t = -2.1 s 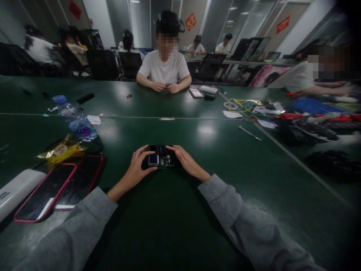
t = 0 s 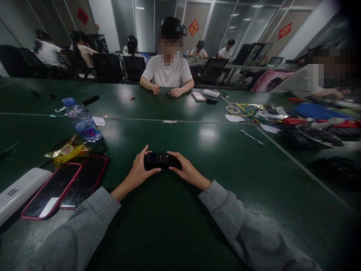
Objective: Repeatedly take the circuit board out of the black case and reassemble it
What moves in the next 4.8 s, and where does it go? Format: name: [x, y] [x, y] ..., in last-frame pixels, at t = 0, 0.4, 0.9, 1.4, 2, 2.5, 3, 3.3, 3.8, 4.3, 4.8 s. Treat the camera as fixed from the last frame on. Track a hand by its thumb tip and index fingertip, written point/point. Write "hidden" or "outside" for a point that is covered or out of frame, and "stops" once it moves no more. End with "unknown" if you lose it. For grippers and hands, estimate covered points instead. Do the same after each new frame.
left hand: [158, 169]/[148, 146] [151, 159]/[151, 150] [153, 160]/[152, 151] [154, 161]/[153, 151] [154, 160]/[152, 149] [154, 160]/[154, 151] [154, 160]/[154, 152] [154, 160]/[153, 151] [155, 160]/[156, 155] [155, 160]/[156, 155] [153, 153]/[159, 153]
right hand: [171, 168]/[168, 153] [171, 170]/[168, 155] [172, 164]/[169, 152] [173, 164]/[171, 153] [174, 163]/[171, 152] [174, 162]/[172, 153] [177, 158]/[172, 155] [177, 157]/[173, 155] [182, 154]/[175, 154] [183, 154]/[175, 154] [179, 154]/[172, 154]

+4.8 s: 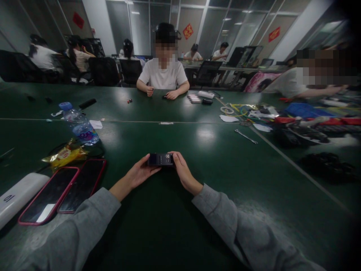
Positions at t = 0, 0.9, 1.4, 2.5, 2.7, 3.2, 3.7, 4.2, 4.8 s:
black plastic case: [161, 160] [162, 156] [160, 155] [162, 155] [163, 154] [162, 153] [163, 155] [175, 145] [177, 147]
right hand: [175, 154]/[169, 155] [175, 150]/[169, 152] [162, 164]/[165, 147] [163, 163]/[166, 151] [164, 162]/[169, 150] [164, 161]/[169, 149] [164, 163]/[170, 151] [175, 155]/[185, 144] [176, 153]/[183, 145]

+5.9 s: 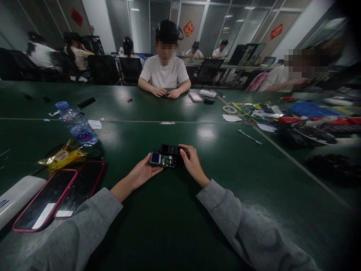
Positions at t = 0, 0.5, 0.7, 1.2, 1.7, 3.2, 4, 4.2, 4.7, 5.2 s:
black plastic case: [174, 151] [173, 150] [173, 150] [173, 150] [173, 151] [165, 155] [164, 160] stops
left hand: [152, 153]/[159, 154] [154, 155]/[158, 152] [162, 169]/[159, 153] [159, 170]/[158, 159] [159, 171]/[157, 161] [156, 167]/[151, 152] [157, 170]/[153, 150] [157, 170]/[154, 152] [158, 166]/[156, 154] [153, 157]/[157, 157]
right hand: [182, 150]/[180, 145] [181, 151]/[179, 146] [180, 151]/[178, 146] [177, 154]/[178, 146] [177, 154]/[179, 145] [172, 164]/[172, 149] [171, 168]/[169, 154] stops

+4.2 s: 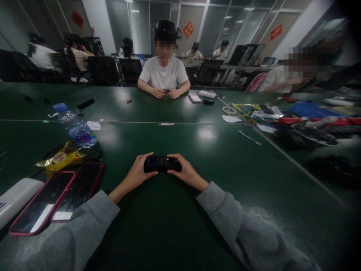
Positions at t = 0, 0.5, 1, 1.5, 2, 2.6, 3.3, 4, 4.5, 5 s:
left hand: [156, 172]/[153, 153] [157, 168]/[155, 155] [152, 159]/[155, 159] [150, 158]/[155, 159] [148, 156]/[154, 158] [149, 157]/[154, 155] [150, 157]/[154, 156] [158, 172]/[153, 156] [155, 163]/[154, 155] [153, 163]/[152, 154]
right hand: [169, 171]/[168, 156] [170, 173]/[168, 159] [170, 173]/[167, 159] [172, 163]/[170, 152] [173, 162]/[170, 155] [174, 161]/[171, 155] [173, 161]/[170, 156] [168, 170]/[169, 156] [167, 172]/[167, 158] [172, 162]/[170, 153]

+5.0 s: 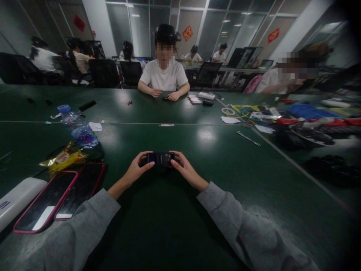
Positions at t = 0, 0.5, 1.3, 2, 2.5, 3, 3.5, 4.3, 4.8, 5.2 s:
left hand: [154, 163]/[152, 154] [155, 166]/[154, 153] [153, 162]/[152, 150] [150, 156]/[152, 153] [151, 158]/[152, 153] [150, 157]/[158, 157] [150, 157]/[155, 156] [148, 152]/[157, 157] [149, 153]/[157, 157] [154, 163]/[157, 157]
right hand: [172, 161]/[170, 153] [173, 160]/[171, 152] [172, 164]/[171, 153] [173, 163]/[172, 153] [173, 164]/[172, 153] [171, 167]/[169, 155] [170, 166]/[168, 155] [165, 169]/[164, 155] stops

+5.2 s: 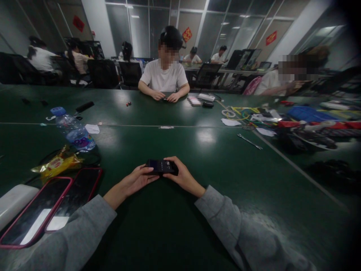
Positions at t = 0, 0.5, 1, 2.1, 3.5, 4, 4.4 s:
left hand: [153, 169]/[156, 163] [151, 170]/[155, 163] [150, 169]/[154, 159] [149, 163]/[153, 155] [149, 163]/[154, 160] [147, 161]/[151, 158] [147, 158]/[153, 159]
right hand: [164, 176]/[164, 161] [164, 177]/[165, 160] [169, 167]/[166, 158] [170, 170]/[167, 157] [168, 172]/[166, 158] [209, 135]/[211, 123] [162, 176]/[163, 157]

